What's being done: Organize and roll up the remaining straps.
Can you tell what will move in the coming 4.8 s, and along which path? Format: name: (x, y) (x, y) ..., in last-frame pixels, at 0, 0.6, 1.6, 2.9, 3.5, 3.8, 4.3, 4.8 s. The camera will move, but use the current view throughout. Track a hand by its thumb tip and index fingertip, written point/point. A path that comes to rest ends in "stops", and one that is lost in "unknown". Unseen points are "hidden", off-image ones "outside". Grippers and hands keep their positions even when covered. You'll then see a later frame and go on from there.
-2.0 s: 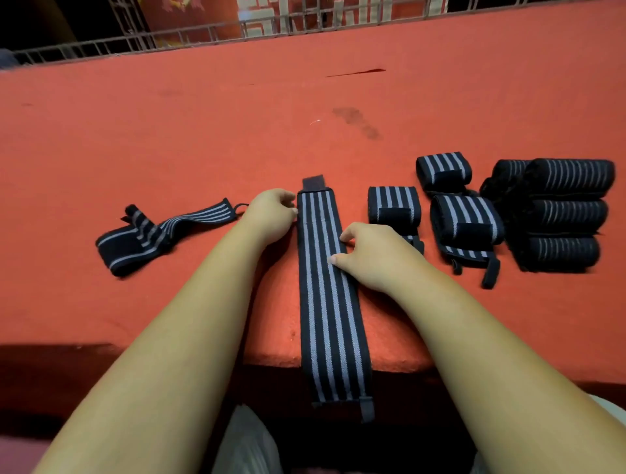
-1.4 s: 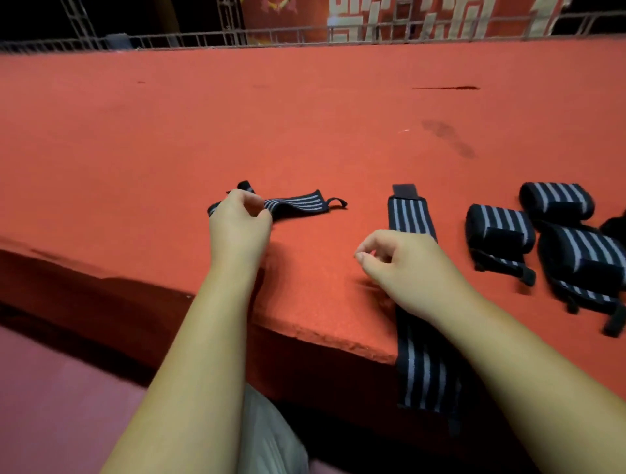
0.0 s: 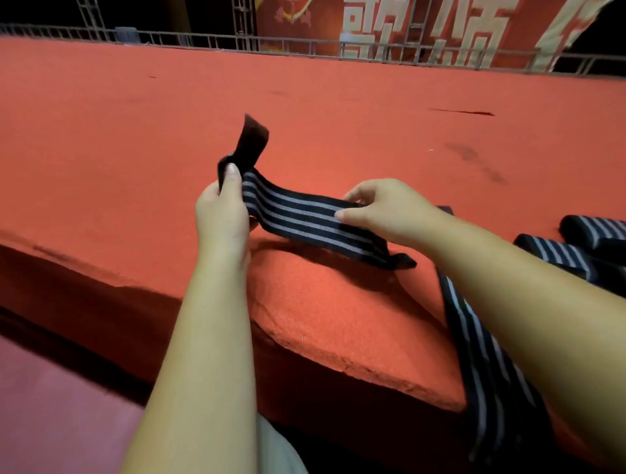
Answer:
black and grey striped wrist strap: (291, 213) (463, 293) (478, 348) (497, 317) (480, 335) (482, 334) (489, 318) outside
black and grey striped wrist strap: (484, 342) (484, 342) (484, 342) (484, 342) (484, 342) (484, 342) (462, 348) outside
left hand: (235, 169)/(253, 181) (383, 215)/(386, 235) (393, 235)/(392, 234) (448, 188)/(452, 194) (431, 219)/(431, 222) (434, 221)/(428, 220) (462, 210)/(471, 210) outside
right hand: (337, 215)/(344, 210) (490, 277)/(494, 287) (483, 304)/(496, 323) (502, 297)/(496, 309) (502, 277)/(490, 291) (517, 279)/(503, 292) (595, 246)/(577, 255) outside

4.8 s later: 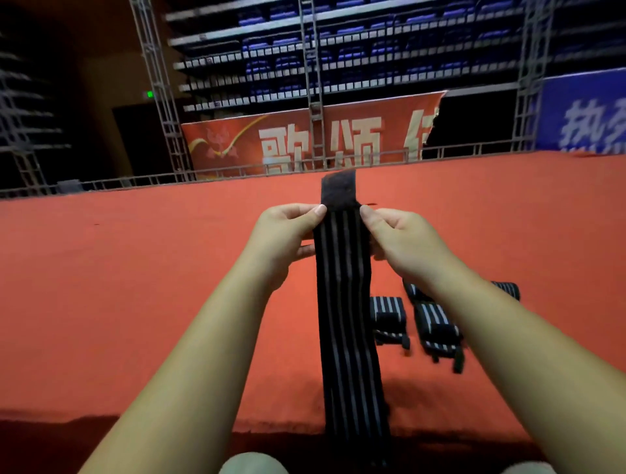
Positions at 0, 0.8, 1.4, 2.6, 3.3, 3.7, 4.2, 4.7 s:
black and grey striped wrist strap: (346, 298) (376, 280) (397, 360) (377, 353) (376, 355) (376, 342) (368, 333) (369, 347)
black and grey striped wrist strap: (342, 303) (382, 301) (403, 381) (376, 343) (373, 348) (374, 338) (366, 330) (366, 342)
left hand: (322, 212)/(330, 216) (366, 283)/(372, 284) (399, 379)/(397, 379) (346, 291)/(354, 284) (354, 294)/(354, 286) (354, 286)/(352, 278) (348, 292)/(346, 284) (341, 298)/(342, 285)
right hand: (364, 207)/(359, 238) (402, 138)/(388, 136) (401, 230)/(394, 221) (383, 289)/(369, 279) (372, 293)/(375, 277) (373, 304)/(369, 304) (372, 291)/(369, 307) (371, 304)/(360, 303)

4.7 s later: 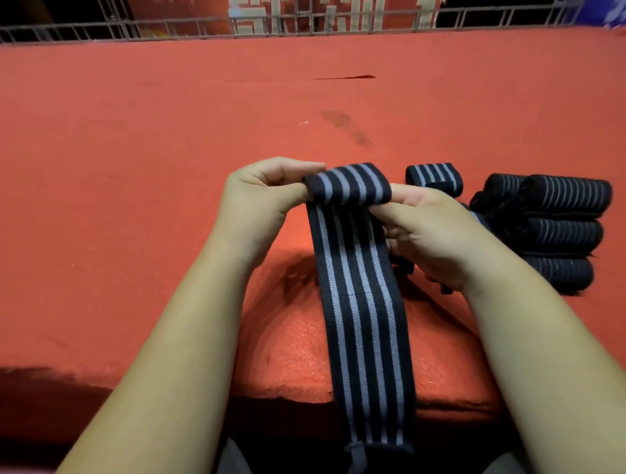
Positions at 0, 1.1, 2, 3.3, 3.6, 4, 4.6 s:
black and grey striped wrist strap: (356, 274) (355, 257) (347, 240) (350, 229) (349, 219) (348, 202) (352, 217)
black and grey striped wrist strap: (356, 278) (355, 261) (349, 244) (352, 233) (351, 223) (350, 205) (354, 221)
left hand: (316, 195)/(319, 171) (328, 195)/(329, 182) (316, 203)/(318, 173) (328, 215)/(332, 195) (328, 199)/(327, 171) (324, 210)/(323, 170) (321, 211)/(323, 175)
right hand: (366, 205)/(348, 204) (360, 192)/(348, 209) (392, 163)/(357, 176) (356, 203)/(367, 167) (364, 206)/(356, 217) (366, 201)/(358, 179) (376, 182)/(350, 193)

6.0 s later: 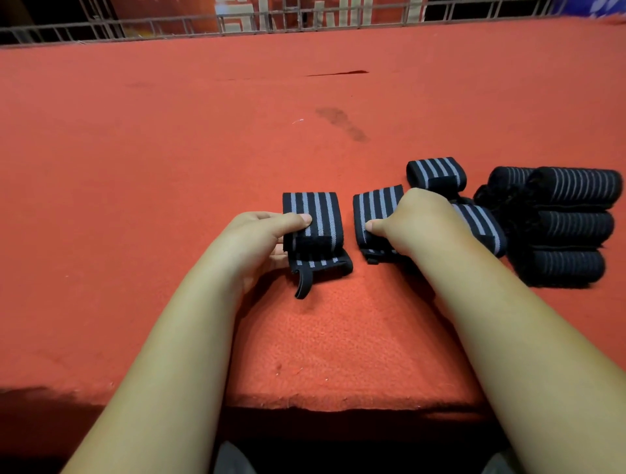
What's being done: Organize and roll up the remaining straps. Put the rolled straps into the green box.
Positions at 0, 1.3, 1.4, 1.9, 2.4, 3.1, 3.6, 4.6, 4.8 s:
black and grey striped wrist strap: (314, 227) (310, 93) (317, 93) outside outside outside hidden outside outside
black and grey striped wrist strap: (316, 231) (314, 101) (320, 100) outside outside outside hidden outside outside
rolled black and grey striped strap: (379, 221) (409, 87) (399, 89) outside outside hidden hidden hidden hidden
left hand: (308, 222)/(310, 226) (295, 86)/(308, 105) (306, 87)/(315, 104) outside outside outside unknown
right hand: (367, 221)/(400, 229) (395, 94)/(388, 124) (387, 92)/(382, 121) outside outside outside unknown

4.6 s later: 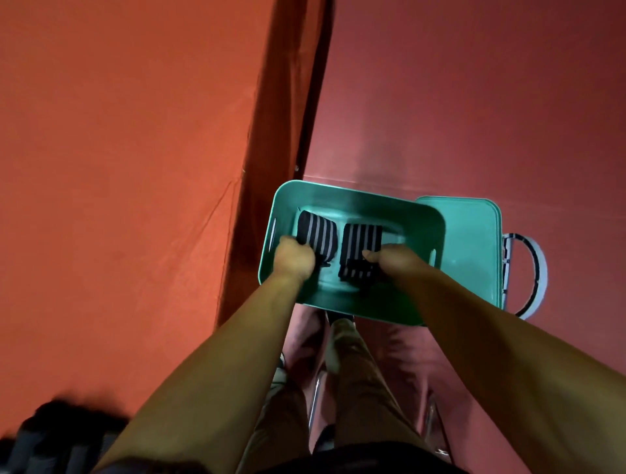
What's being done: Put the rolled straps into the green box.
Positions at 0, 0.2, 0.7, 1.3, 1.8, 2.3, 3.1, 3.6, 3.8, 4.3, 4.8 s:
rolled black and grey striped strap: (360, 250) (355, 244) (352, 233) (350, 233) (344, 243) stops
left hand: (305, 247)/(301, 247) (303, 239)/(300, 236) (297, 239)/(302, 235) (310, 245)/(300, 237) (142, 256)/(154, 258) outside outside outside outside outside outside
right hand: (360, 250)/(370, 260) (356, 244)/(365, 250) (352, 239)/(361, 234) (355, 247)/(362, 255) (221, 215)/(228, 218) outside/(11, 411) outside outside/(5, 455) outside/(9, 460) outside outside

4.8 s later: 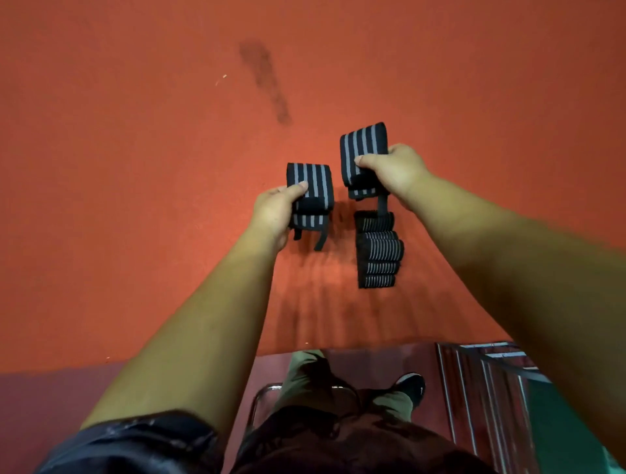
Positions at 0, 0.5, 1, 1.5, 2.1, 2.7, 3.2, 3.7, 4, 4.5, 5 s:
rolled black and grey striped strap: (310, 193) (517, 187) outside outside outside (624, 420) (598, 402) (610, 407) (604, 404) (604, 404) hidden
rolled black and grey striped strap: (364, 158) (573, 206) outside outside outside outside (604, 437) (625, 451) outside outside hidden
left hand: (306, 189)/(305, 194) (509, 181)/(507, 187) outside outside outside (621, 419)/(618, 407) (599, 399)/(590, 379) (605, 420)/(589, 398) outside/(625, 419) outside (482, 262)/(490, 270)
right hand: (355, 159)/(367, 161) (578, 199)/(559, 209) outside outside outside outside (622, 458)/(612, 461) outside outside outside (576, 279)/(562, 281)

